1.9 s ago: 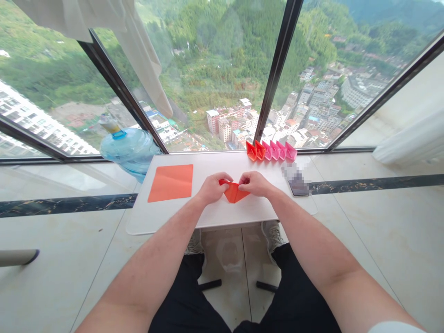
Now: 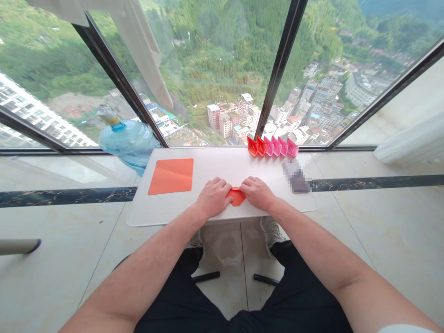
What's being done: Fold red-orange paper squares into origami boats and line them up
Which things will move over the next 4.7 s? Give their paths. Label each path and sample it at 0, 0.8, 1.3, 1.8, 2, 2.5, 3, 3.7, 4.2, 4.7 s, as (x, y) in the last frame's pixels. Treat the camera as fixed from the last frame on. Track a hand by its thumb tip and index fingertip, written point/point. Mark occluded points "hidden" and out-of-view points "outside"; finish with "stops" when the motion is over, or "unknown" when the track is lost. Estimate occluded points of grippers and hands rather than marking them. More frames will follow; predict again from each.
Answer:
folded red-orange origami paper: (237, 196) (237, 190) (238, 189) (240, 189) (240, 189) (240, 188) (240, 188) (241, 189) (240, 188) (234, 184)
left hand: (231, 198)/(230, 193) (230, 189)/(233, 190) (230, 190)/(238, 186) stops
right hand: (243, 191)/(241, 192) (243, 186)/(240, 187) (250, 184)/(248, 186) (252, 186)/(251, 189) (256, 186)/(252, 188) (254, 184)/(251, 183) (254, 183)/(252, 185) (254, 191)/(251, 191) (250, 190)/(248, 189) (242, 191)/(239, 189)

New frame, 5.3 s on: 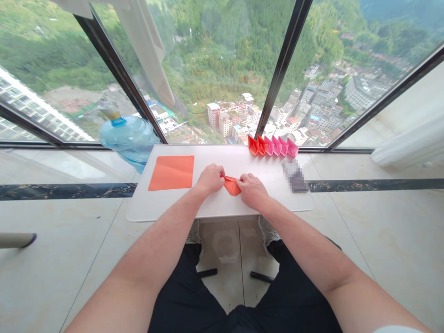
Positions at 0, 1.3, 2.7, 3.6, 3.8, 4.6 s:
folded red-orange origami paper: (232, 185) (232, 185) (236, 186) (237, 199) (237, 204) (252, 244)
left hand: (221, 178)/(224, 178) (221, 178)/(225, 183) (234, 191)/(229, 187) (232, 212)/(230, 201) (227, 220)/(229, 208) (244, 253)/(243, 242)
right hand: (244, 189)/(238, 186) (244, 189)/(238, 185) (245, 189)/(239, 187) (251, 207)/(240, 198) (251, 213)/(240, 205) (256, 254)/(255, 242)

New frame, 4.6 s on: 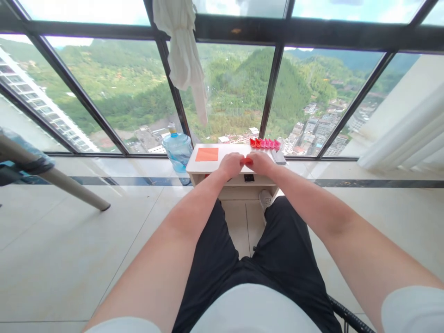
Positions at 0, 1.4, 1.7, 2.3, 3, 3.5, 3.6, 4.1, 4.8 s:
folded red-orange origami paper: (246, 161) (248, 155) (248, 155) (247, 157) (242, 146) (238, 147) (239, 155) (242, 167) (240, 168)
left hand: (243, 162)/(243, 164) (241, 159)/(240, 160) (241, 156)/(241, 158) (237, 154)/(240, 156) (241, 143)/(238, 147) (237, 151)/(237, 151) (237, 156)/(237, 157) (235, 163)/(237, 163) (234, 163)/(236, 164)
right hand: (247, 163)/(248, 164) (250, 157)/(252, 159) (251, 156)/(252, 158) (253, 158)/(252, 161) (247, 154)/(248, 153) (242, 153)/(245, 148) (243, 152)/(243, 145) (244, 162)/(242, 163) (244, 164)/(242, 165)

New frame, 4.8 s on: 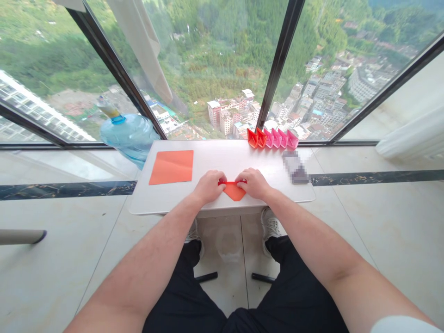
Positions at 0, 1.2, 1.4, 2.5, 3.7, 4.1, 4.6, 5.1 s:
left hand: (222, 185)/(226, 184) (217, 184)/(224, 187) (217, 185)/(224, 188) (227, 192)/(232, 188) (229, 195)/(235, 190) (239, 196)/(237, 189) (239, 196)/(243, 185) (238, 196)/(242, 187)
right hand: (239, 183)/(236, 184) (241, 181)/(242, 186) (244, 183)/(240, 187) (246, 186)/(238, 188) (249, 186)/(243, 186) (248, 183)/(248, 186) (253, 187)/(248, 187) (255, 190)/(245, 185)

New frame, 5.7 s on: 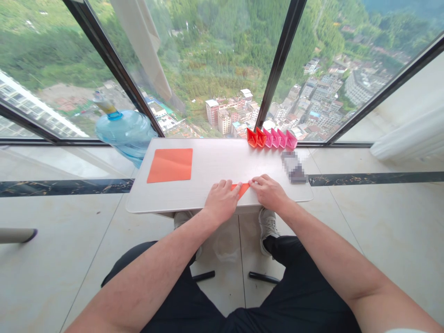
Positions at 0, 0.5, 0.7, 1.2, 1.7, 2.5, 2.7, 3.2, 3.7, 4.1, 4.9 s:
folded red-orange origami paper: (241, 189) (234, 189) (235, 189) (234, 189) (232, 188) (232, 189) (232, 190) (235, 189) (237, 189) (231, 188) (219, 162)
left hand: (237, 195)/(241, 184) (243, 207)/(238, 188) (241, 206)/(236, 186) (240, 206)/(236, 187) (237, 207)/(232, 186) (234, 207)/(230, 184) (234, 208)/(230, 185) (232, 207)/(231, 183) (234, 208)/(233, 184) (236, 209)/(230, 181) (230, 170)/(222, 171)
right hand: (255, 189)/(248, 183) (244, 195)/(240, 188) (243, 195)/(239, 189) (241, 194)/(238, 189) (242, 194)/(238, 188) (241, 194)/(234, 184) (241, 194)/(234, 184) (245, 193)/(241, 186) (249, 182)/(250, 184) (240, 184)/(239, 182) (226, 179)/(229, 180)

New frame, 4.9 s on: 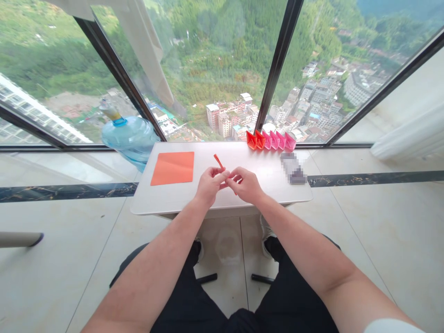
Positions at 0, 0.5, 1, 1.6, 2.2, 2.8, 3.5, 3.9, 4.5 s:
folded red-orange origami paper: (220, 164) (230, 174) (233, 180) (231, 182) (231, 179) (230, 174) stops
left hand: (231, 171)/(223, 172) (231, 174)/(226, 168) (238, 182)/(239, 173) (228, 181)/(234, 173) (226, 181)/(230, 168) (230, 182)/(229, 179) (232, 189)/(232, 188) stops
right hand: (226, 180)/(230, 181) (233, 176)/(234, 175) (236, 180)/(236, 176) (237, 179)/(229, 174) (241, 179)/(231, 171) (235, 184)/(231, 169) (235, 187)/(236, 187) stops

